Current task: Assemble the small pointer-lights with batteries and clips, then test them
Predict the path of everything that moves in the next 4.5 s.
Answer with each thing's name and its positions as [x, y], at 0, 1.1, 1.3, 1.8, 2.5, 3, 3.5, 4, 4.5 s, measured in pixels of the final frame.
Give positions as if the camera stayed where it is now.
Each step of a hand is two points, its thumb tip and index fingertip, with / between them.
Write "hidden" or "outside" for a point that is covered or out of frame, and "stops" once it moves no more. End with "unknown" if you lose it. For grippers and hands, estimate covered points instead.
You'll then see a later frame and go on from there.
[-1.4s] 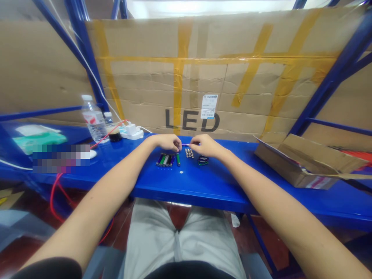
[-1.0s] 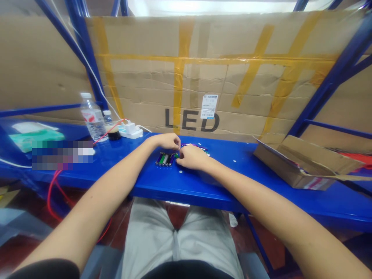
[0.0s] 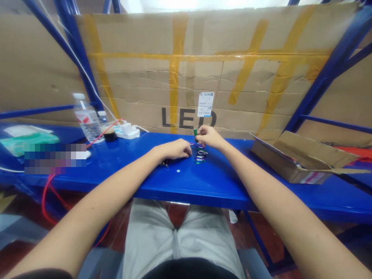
green pointer-light: [196, 135] [192, 138] [192, 139] [192, 138] [193, 138] [195, 144] [195, 146] [194, 143] [195, 140]
left hand: [187, 156]/[192, 159] [188, 138]/[189, 135] [190, 140]/[190, 139] [192, 142]/[192, 140] [186, 137]/[190, 138] [182, 151]/[185, 153] [187, 159]/[188, 160] [187, 148]/[192, 147] [192, 142]/[192, 141]
right hand: [197, 140]/[198, 134] [194, 143]/[191, 142] [192, 144]/[189, 143] [192, 144]/[190, 141] [194, 143]/[191, 140] [196, 149]/[193, 147] [198, 150]/[191, 150] [194, 149]/[193, 147] [196, 145]/[191, 144]

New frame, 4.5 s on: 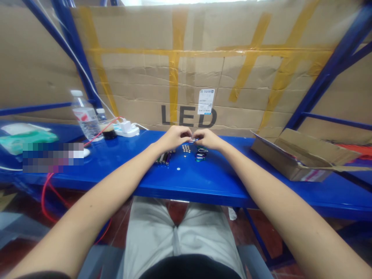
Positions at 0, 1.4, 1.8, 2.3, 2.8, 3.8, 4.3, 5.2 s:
green pointer-light: [195, 138] [193, 135] [195, 135] [194, 137] [192, 137] [192, 135] [191, 132] [187, 131]
left hand: [192, 139]/[192, 139] [189, 135]/[191, 136] [186, 142]/[188, 143] [184, 158]/[185, 158] [189, 136]/[192, 136] [190, 135]/[191, 137] [191, 135]/[191, 133] [186, 129]/[183, 124]
right hand: [196, 143]/[191, 142] [191, 140]/[190, 138] [193, 141]/[192, 137] [193, 143]/[191, 139] [191, 142]/[189, 140] [190, 142]/[189, 139] [190, 141]/[189, 132] [202, 144]/[199, 145]

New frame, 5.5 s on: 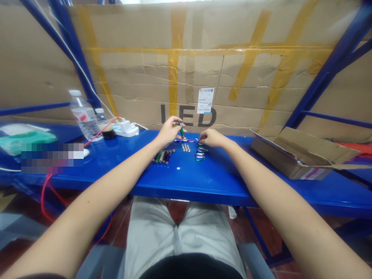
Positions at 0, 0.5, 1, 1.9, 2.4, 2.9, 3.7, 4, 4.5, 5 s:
green pointer-light: [182, 131] [179, 127] [177, 126] [182, 128] [185, 132] [187, 135] [187, 137] stops
small metal end cap: hidden hidden [192, 141] [191, 128] [190, 132] [191, 135] [191, 138] stops
left hand: [181, 127]/[181, 122] [183, 126]/[181, 121] [179, 124]/[179, 119] [186, 132]/[187, 128] [187, 135]/[189, 134] [188, 134]/[187, 138] [191, 139]/[190, 139] stops
right hand: [201, 142]/[198, 143] [202, 147]/[198, 147] [192, 142]/[189, 142] [193, 129]/[193, 129] [192, 133]/[190, 134] [193, 134]/[193, 140] [194, 139]/[197, 144] [196, 137]/[195, 142] [194, 139]/[198, 143] [192, 139]/[197, 143]

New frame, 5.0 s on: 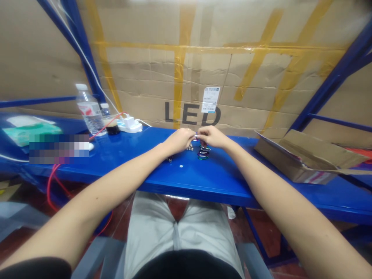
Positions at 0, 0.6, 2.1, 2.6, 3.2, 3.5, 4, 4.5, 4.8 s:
green pointer-light: [193, 136] [188, 133] [189, 131] [188, 128] [190, 132] [188, 128] [186, 128] [192, 129] [188, 133]
small carabiner clip: hidden [203, 145] [196, 131] [196, 129] [197, 131] [200, 132] [199, 136] [204, 139] hidden
left hand: [194, 137]/[194, 141] [190, 134]/[190, 136] [191, 132]/[191, 135] [191, 130]/[191, 128] [192, 133]/[194, 131] [190, 130]/[191, 130] [187, 130]/[188, 127] [193, 118]/[197, 119] [177, 103]/[195, 115]
right hand: [195, 137]/[200, 141] [204, 146]/[206, 147] [196, 133]/[194, 137] [199, 131]/[199, 135] [198, 132]/[195, 135] [200, 130]/[196, 134] [197, 133]/[194, 130] [193, 131]/[193, 133] [189, 135]/[193, 140]

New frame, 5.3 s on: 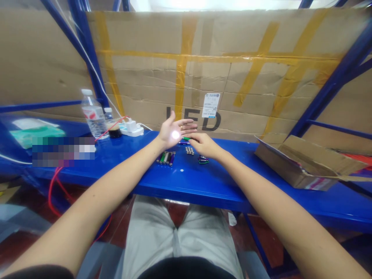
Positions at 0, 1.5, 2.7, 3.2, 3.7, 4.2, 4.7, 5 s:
left hand: [177, 108]/[195, 122] [179, 109]/[195, 122] [174, 109]/[194, 123] [174, 109]/[194, 122] [192, 136]/[191, 135] [184, 141]/[184, 141] [183, 144]/[183, 144] [183, 144]/[182, 145]
right hand: [190, 141]/[181, 140] [190, 140]/[181, 138] [191, 139]/[184, 138] [192, 138]/[185, 136] [196, 142]/[191, 133] [195, 144]/[193, 142] [197, 142]/[193, 143] [198, 144]/[196, 145]

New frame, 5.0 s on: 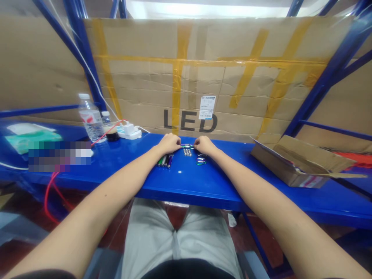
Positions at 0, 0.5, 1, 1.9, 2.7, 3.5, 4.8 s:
purple pointer-light: [170, 160] [170, 160] [170, 160] [173, 159] [177, 158] [185, 137] [183, 135]
left hand: [181, 146]/[180, 147] [181, 146]/[179, 147] [175, 153]/[177, 150] [173, 161]/[178, 154] [173, 150]/[177, 151] [182, 134]/[182, 136] [183, 137]/[183, 138]
right hand: [196, 146]/[193, 147] [197, 146]/[193, 146] [203, 139]/[201, 140] [204, 140]/[202, 140] [198, 141]/[195, 142] [187, 140]/[190, 148] [190, 156]/[190, 156]

